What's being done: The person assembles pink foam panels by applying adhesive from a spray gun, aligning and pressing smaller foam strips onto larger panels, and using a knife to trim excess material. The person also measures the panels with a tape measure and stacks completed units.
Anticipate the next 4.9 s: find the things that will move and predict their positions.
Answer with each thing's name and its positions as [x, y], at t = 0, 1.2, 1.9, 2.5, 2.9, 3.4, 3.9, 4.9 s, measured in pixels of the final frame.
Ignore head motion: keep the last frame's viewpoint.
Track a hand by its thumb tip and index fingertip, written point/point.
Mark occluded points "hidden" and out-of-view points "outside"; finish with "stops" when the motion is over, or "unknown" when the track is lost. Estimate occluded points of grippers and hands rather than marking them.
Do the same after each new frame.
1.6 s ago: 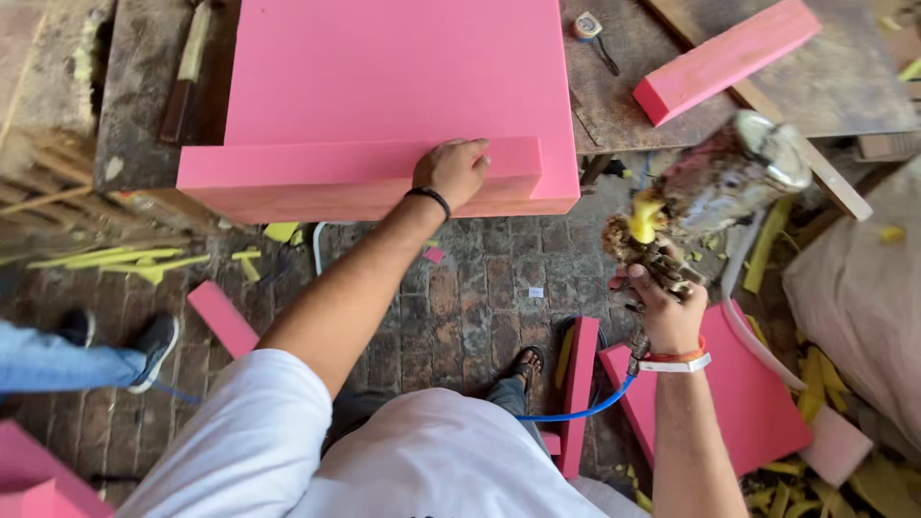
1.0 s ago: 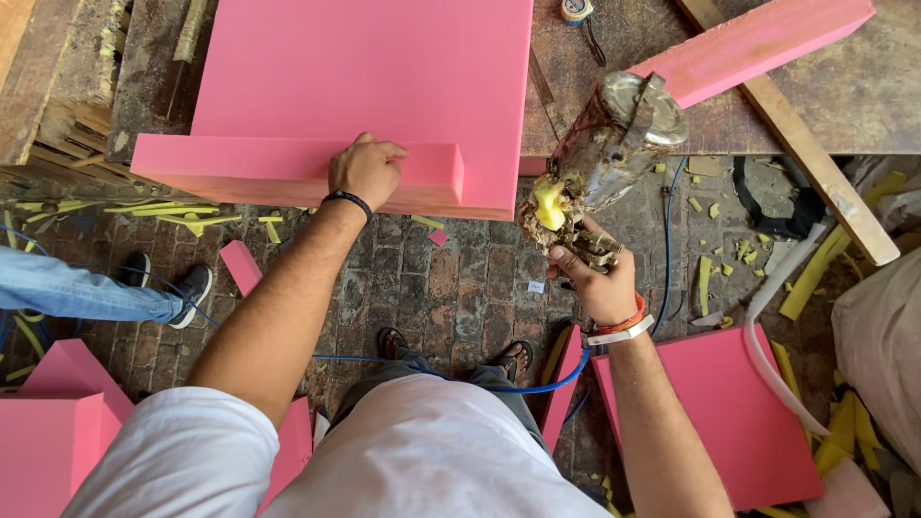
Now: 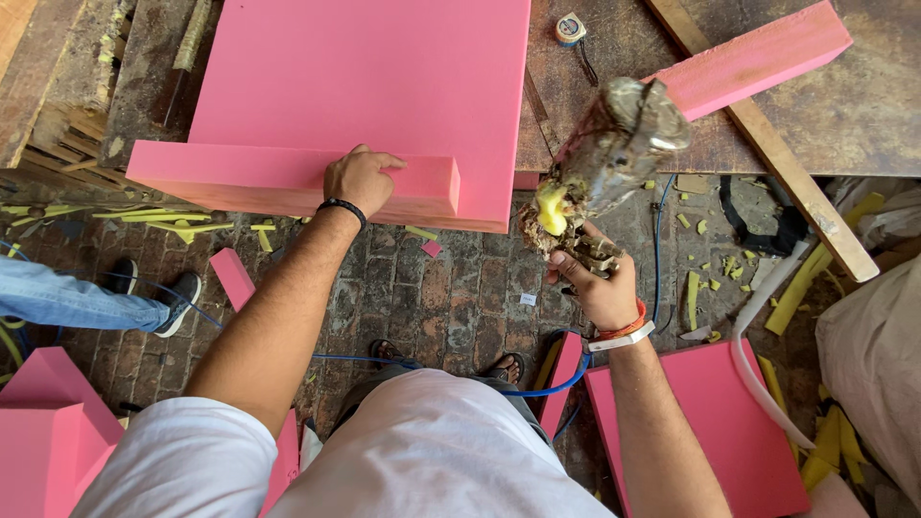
metal adhesive spray gun: [602, 170] outside outside [99, 21] [58, 20] [71, 25] stops
long pink foam strip: [292, 177] [289, 172] [289, 172] [289, 172] [289, 172] [289, 172] [338, 176] [277, 173]
left hand: [372, 182]/[399, 170] [144, 203]/[100, 161] [91, 102]/[62, 94] [148, 87]/[130, 82] [143, 97]/[137, 88] [209, 160]/[229, 164] [209, 150]/[207, 170] [163, 143]/[171, 144]
right hand: [557, 255]/[564, 226] [41, 204]/[69, 135] [56, 108]/[81, 85] [148, 116]/[172, 104] [177, 139]/[206, 129] [348, 150]/[376, 133] [500, 157]/[545, 188] [369, 187]/[385, 137]

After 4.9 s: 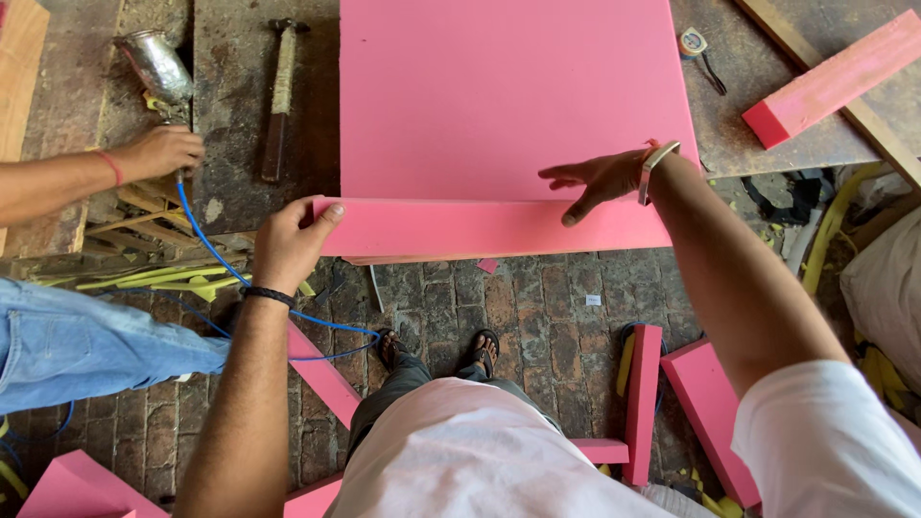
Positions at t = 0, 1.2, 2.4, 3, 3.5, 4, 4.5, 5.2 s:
long pink foam strip: [497, 227] [503, 205] [509, 293] [500, 293] [501, 292] [503, 290] stops
left hand: [340, 208]/[329, 207] [286, 211]/[325, 222] [371, 300]/[369, 299] [373, 288]/[378, 283] stops
right hand: [567, 227]/[548, 173] [532, 243]/[521, 194] [525, 289]/[507, 290] [523, 285]/[505, 289] stops

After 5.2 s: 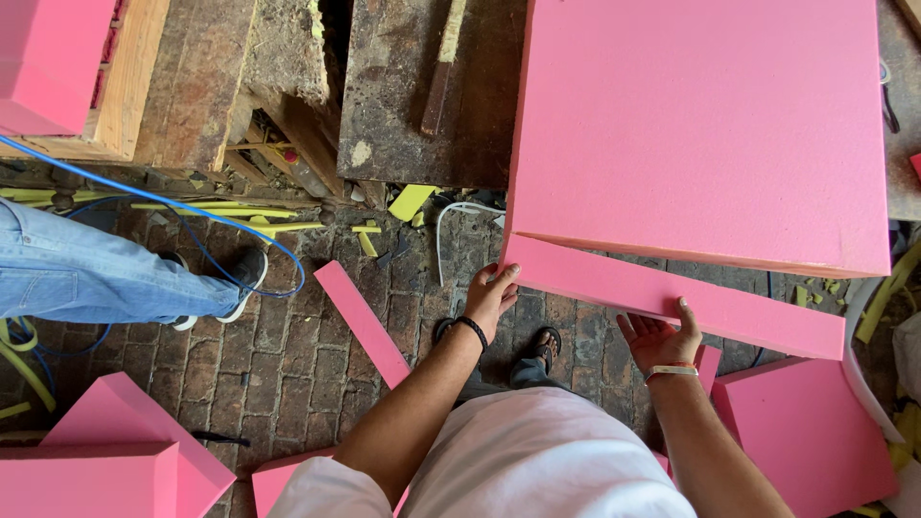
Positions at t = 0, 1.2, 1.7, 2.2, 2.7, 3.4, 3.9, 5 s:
left hand: [515, 267]/[504, 264] [519, 259]/[516, 264] [516, 263]/[510, 266] [509, 262]/[504, 270] [584, 326]/[586, 259] [618, 308]/[649, 236] [669, 295]/[675, 235] [679, 260]/[706, 200]
right hand: [686, 292]/[644, 294] [687, 275]/[646, 281] [686, 278]/[652, 280] [678, 279]/[646, 280] [670, 281]/[641, 283] [797, 305]/[750, 301] [788, 303]/[736, 304] [756, 303]/[720, 312]

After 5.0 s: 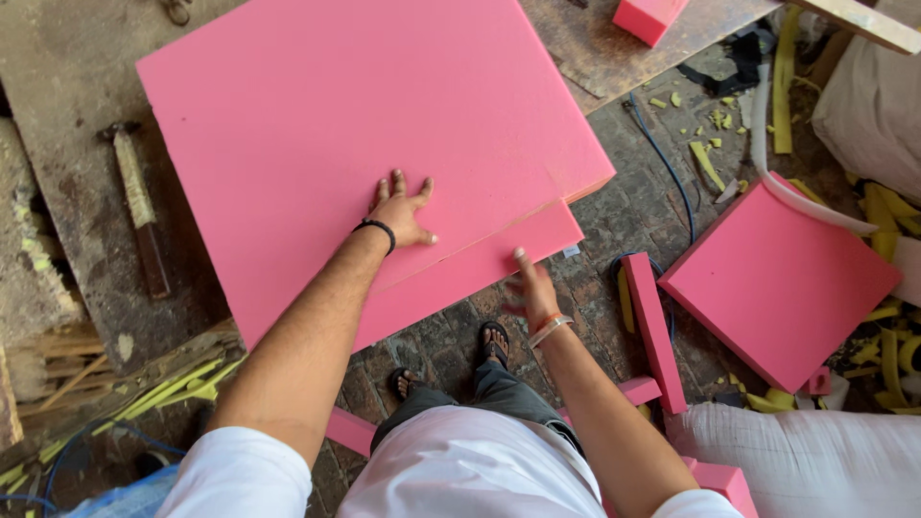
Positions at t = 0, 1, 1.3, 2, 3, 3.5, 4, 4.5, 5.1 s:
long pink foam strip: [424, 291] [415, 284] [416, 268] [384, 284] [388, 296] [413, 298] [410, 296] [398, 298] [385, 291]
left hand: [439, 245]/[434, 175] [371, 355]/[324, 276] [363, 329]/[319, 267] [320, 353]/[240, 294] [308, 357]/[267, 307] [394, 307]/[364, 260] [537, 260]/[513, 179] [535, 246]/[506, 164] [646, 92]/[602, 34]
right hand: [518, 247]/[521, 260] [395, 314]/[403, 332] [388, 290]/[393, 304] [308, 364]/[276, 282] [320, 366]/[303, 302] [482, 319]/[491, 308] [541, 251]/[532, 249] [557, 254]/[548, 249] [689, 94]/[680, 91]

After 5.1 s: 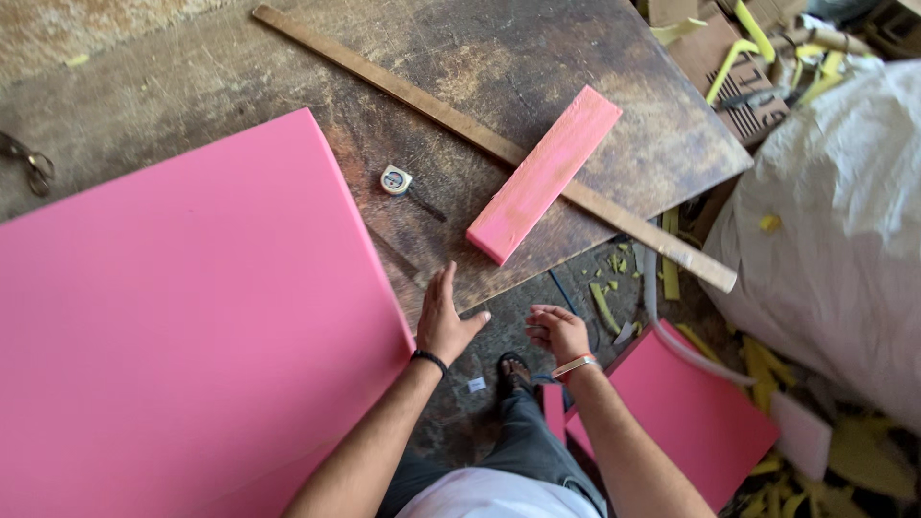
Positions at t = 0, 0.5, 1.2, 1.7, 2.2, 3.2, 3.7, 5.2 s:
short pink foam strip: [544, 174] [535, 183] [469, 215] [492, 300] [531, 342] [497, 345] stops
left hand: [488, 314]/[449, 259] [513, 245]/[462, 226] [474, 372]/[464, 363] [452, 432]/[446, 415] [434, 452]/[430, 431] [393, 435]/[335, 380] [405, 427]/[341, 382] [415, 409]/[350, 366]
right hand: [535, 308]/[529, 302] [591, 277]/[579, 277] [507, 262]/[553, 185] [536, 273]/[486, 292] [527, 343]/[490, 350] [484, 348]/[472, 349] [483, 348]/[472, 349] [469, 356]/[465, 353]

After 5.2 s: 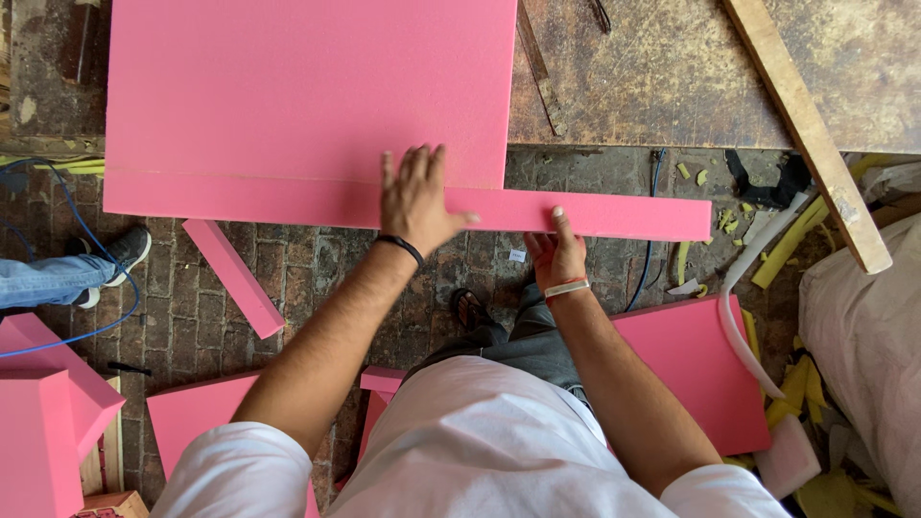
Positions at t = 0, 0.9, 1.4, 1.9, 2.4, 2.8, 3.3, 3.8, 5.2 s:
long pink foam strip: [273, 200] [273, 200] [273, 200] [273, 200] [278, 168] [272, 97] [256, 85] [322, 157] [333, 157]
short pink foam strip: [578, 214] [576, 210] [575, 212] [577, 210] [628, 145] [692, 13] outside [638, 109] [652, 108]
large pink foam panel: [309, 86] [309, 86] [309, 86] [309, 86] outside outside outside outside outside
long knife blade: [538, 69] [538, 69] [538, 69] [538, 69] [538, 69] [532, 96] [524, 126] [631, 219] [557, 84]
left hand: [480, 220]/[440, 147] [443, 250]/[425, 146] [444, 230]/[426, 146] [444, 234]/[432, 144] [460, 201]/[433, 85] [476, 103]/outside [467, 87]/outside [521, 130]/[495, 72] [549, 132]/[539, 70]
right hand: [559, 199]/[550, 201] [497, 206]/[491, 208] [477, 196]/[477, 196] [502, 218]/[496, 218] [534, 199]/[556, 168] [541, 105]/[559, 85] [562, 144]/[554, 129] [668, 296]/[668, 299] [564, 189]/[576, 150]

